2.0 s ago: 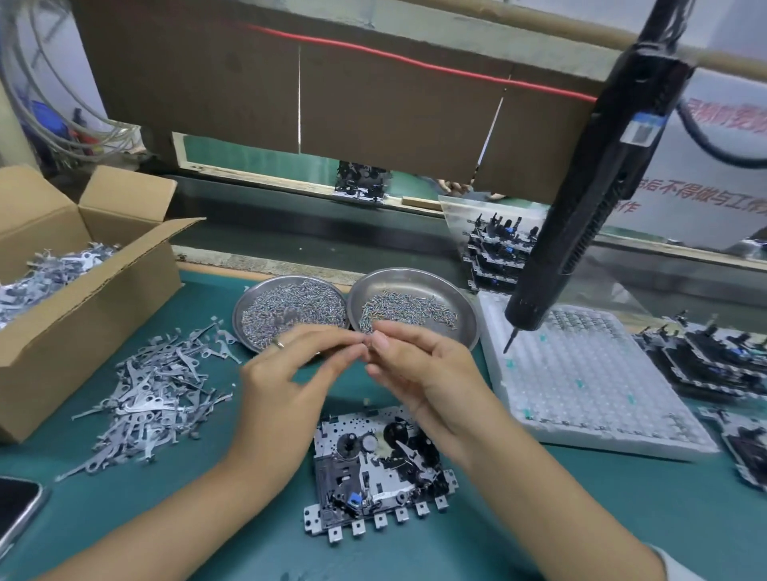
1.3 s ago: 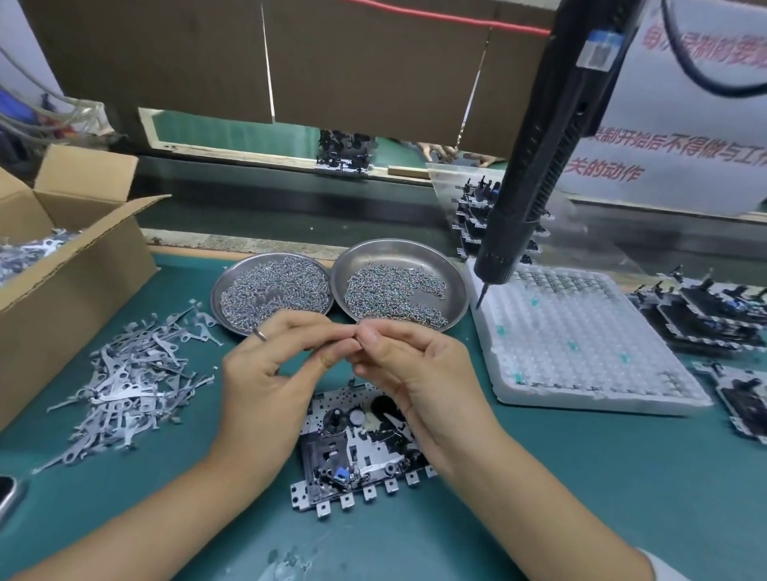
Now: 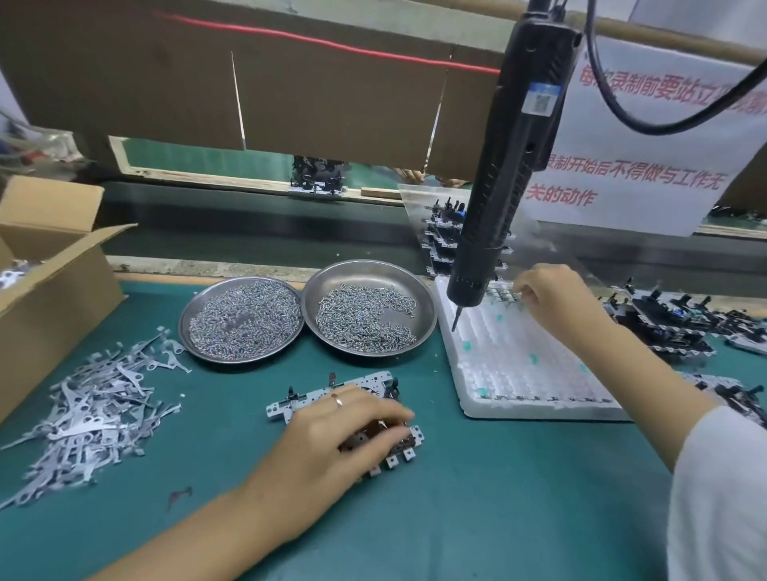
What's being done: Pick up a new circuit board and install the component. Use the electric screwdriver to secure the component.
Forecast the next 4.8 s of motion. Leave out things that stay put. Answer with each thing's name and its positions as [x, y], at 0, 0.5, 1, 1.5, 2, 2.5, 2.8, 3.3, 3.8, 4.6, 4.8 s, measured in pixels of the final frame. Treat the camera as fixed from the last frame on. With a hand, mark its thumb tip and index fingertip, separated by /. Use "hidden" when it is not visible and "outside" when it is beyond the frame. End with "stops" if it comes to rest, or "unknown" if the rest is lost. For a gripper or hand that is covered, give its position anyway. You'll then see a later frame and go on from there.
black electric screwdriver: [508, 162] [508, 162] [508, 162] [508, 162] [508, 162] [508, 162] [508, 162] [508, 162] [496, 161] [439, 257] [439, 258]
black and silver circuit board assembly: [350, 425] [354, 437] [350, 439] [350, 439] [350, 439] [340, 439] [341, 437] [341, 435] [352, 427] [329, 438] [327, 439]
small green and metal component: [518, 291] [377, 371] [369, 386] [371, 394] [361, 423] [354, 447] [351, 450] [357, 444] [360, 447] hidden hidden
left hand: [405, 433]/[413, 421] [375, 410]/[380, 385] [374, 402]/[371, 377] [373, 404]/[375, 378] [363, 418]/[359, 366] [311, 375]/[333, 378] [345, 421]/[349, 399] [367, 470]/[368, 419] [370, 461]/[365, 445] [364, 459]/[351, 454] [365, 464]/[353, 460]
right hand: [539, 290]/[523, 297] [380, 384]/[377, 362] [374, 395]/[365, 374] [375, 399]/[365, 376] [369, 433]/[356, 420] [358, 453]/[351, 446] [361, 461]/[351, 458] [368, 455]/[353, 446] [460, 206]/[544, 152] [368, 307]/[386, 306] [367, 306]/[389, 306]

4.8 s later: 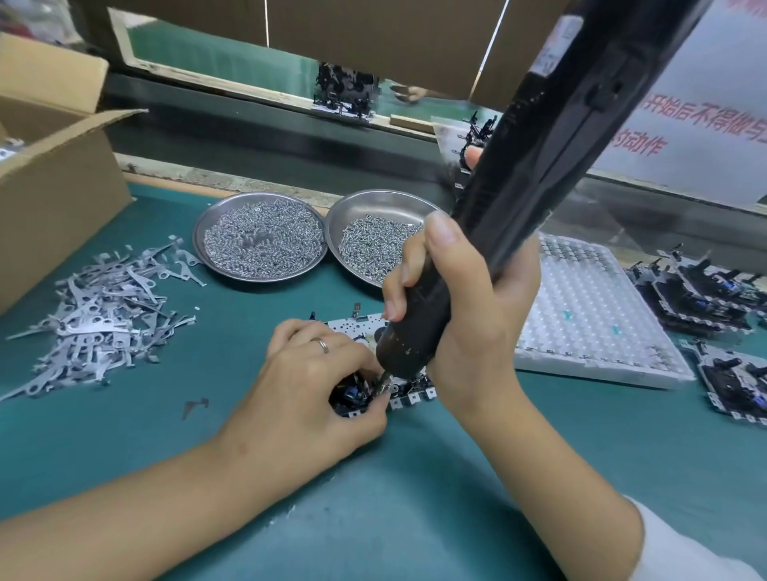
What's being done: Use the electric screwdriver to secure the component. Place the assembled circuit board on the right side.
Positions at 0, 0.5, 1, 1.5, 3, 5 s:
black electric screwdriver: [539, 162] [544, 165] [537, 168] [565, 160] [615, 63] [615, 63]
black and silver circuit board assembly: [366, 365] [369, 366] [368, 366] [370, 365] [733, 515] outside
left hand: [389, 398]/[379, 392] [387, 400]/[380, 387] [388, 398]/[383, 381] [387, 400]/[385, 384] [309, 277]/[325, 273] unknown
right hand: [431, 219]/[448, 226] [436, 223]/[454, 226] [425, 229]/[452, 226] [452, 220]/[461, 220] [679, 523]/[654, 498] [435, 299]/[419, 269]

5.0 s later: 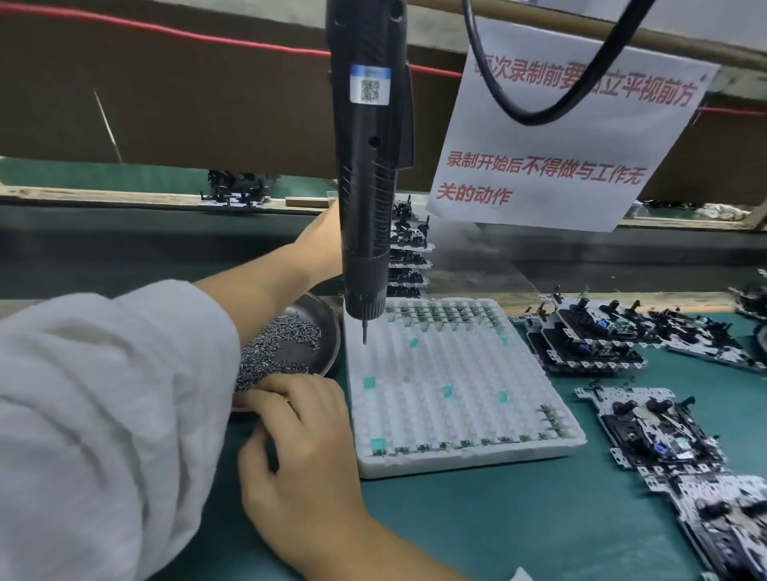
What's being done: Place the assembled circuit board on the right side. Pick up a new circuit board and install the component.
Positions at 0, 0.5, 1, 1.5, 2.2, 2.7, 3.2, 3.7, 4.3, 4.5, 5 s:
black and silver circuit board assembly: hidden hidden [358, 161] [112, 313] outside [129, 552] [135, 548] [131, 555] [103, 574] outside outside
flat silver metal lever: hidden hidden hidden hidden hidden hidden hidden hidden outside [122, 512] [162, 486]
right hand: [263, 422]/[245, 388] [260, 426]/[237, 397] [267, 415]/[252, 364] [267, 404]/[257, 364] outside/[146, 539] outside/[156, 535] outside/[157, 540] outside/[154, 547] [166, 530]/[153, 495] [79, 560]/[78, 462] [171, 498]/[169, 468]

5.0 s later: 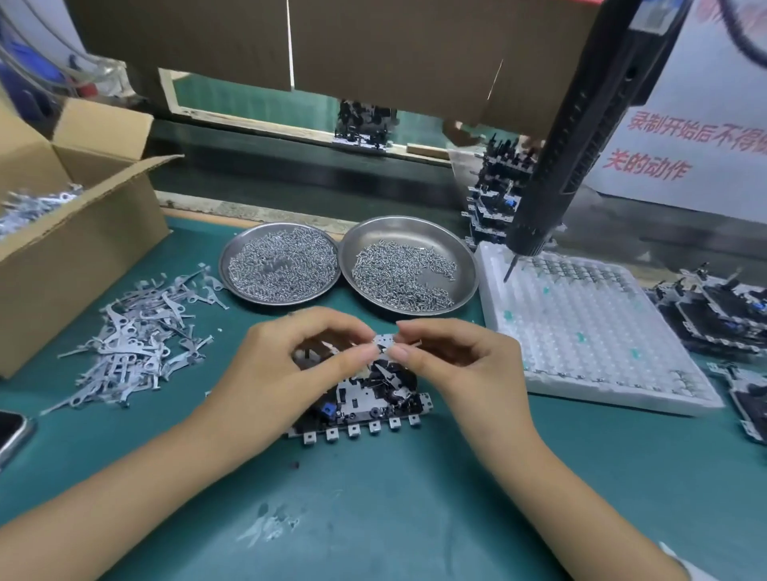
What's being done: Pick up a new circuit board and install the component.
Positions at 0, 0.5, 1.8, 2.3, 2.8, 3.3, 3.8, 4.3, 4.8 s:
flat silver metal lever: [382, 344] [372, 354] [359, 397] [362, 400] stops
left hand: [382, 351]/[382, 336] [371, 366]/[369, 350] [362, 401]/[359, 378] [357, 402]/[369, 358] [365, 406]/[374, 364] [300, 272]/[300, 252] [286, 266]/[293, 258] [260, 274]/[295, 249] [336, 275]/[338, 241]
right hand: [387, 354]/[396, 330] [377, 363]/[383, 338] [375, 406]/[366, 392] [388, 399]/[385, 403] [395, 365]/[390, 366] [398, 357]/[392, 362] [398, 357]/[392, 362] [417, 279]/[412, 263] [418, 282]/[416, 282]

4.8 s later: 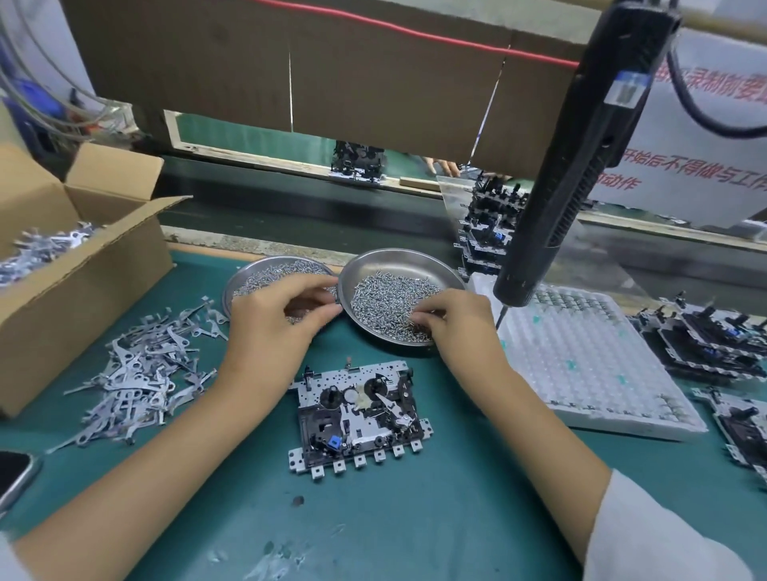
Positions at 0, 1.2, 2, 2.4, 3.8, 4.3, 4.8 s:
small green and metal component: hidden hidden hidden [559, 297] [413, 363] stops
tiny metal screw: [411, 316] [400, 346] [404, 336] [375, 318] hidden hidden hidden
left hand: [337, 308]/[340, 277] [413, 362]/[409, 291] [399, 349]/[408, 321] [377, 329]/[380, 308] [414, 369]/[412, 329] [417, 373]/[419, 333] [420, 379]/[424, 339]
right hand: [414, 312]/[412, 312] [406, 353]/[397, 348] [440, 351]/[434, 348] [579, 305]/[557, 294] [413, 374]/[406, 350] stops

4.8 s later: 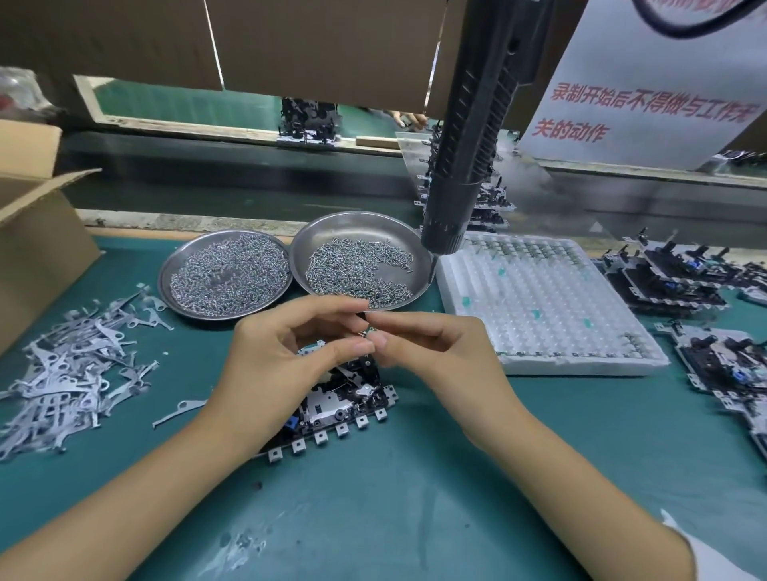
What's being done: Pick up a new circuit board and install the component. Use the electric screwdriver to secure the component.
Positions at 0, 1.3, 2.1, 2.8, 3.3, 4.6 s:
black electric screwdriver: [479, 93] [479, 93] [479, 93] [363, 194] [357, 204] [393, 207]
black and silver circuit board assembly: [330, 399] [305, 399] [311, 392] [301, 395] [297, 395] [311, 392]
small green and metal component: [369, 332] [315, 413] [325, 407] hidden hidden [329, 408]
left hand: [372, 345]/[373, 301] [311, 386]/[319, 367] [332, 424]/[330, 400] [329, 431]/[324, 415] [330, 426]/[325, 414] [327, 426]/[329, 407]
right hand: [372, 340]/[364, 315] [329, 418]/[314, 412] [460, 238]/[513, 181] [317, 235]/[341, 231] [313, 239]/[339, 232] [347, 223]/[375, 224]

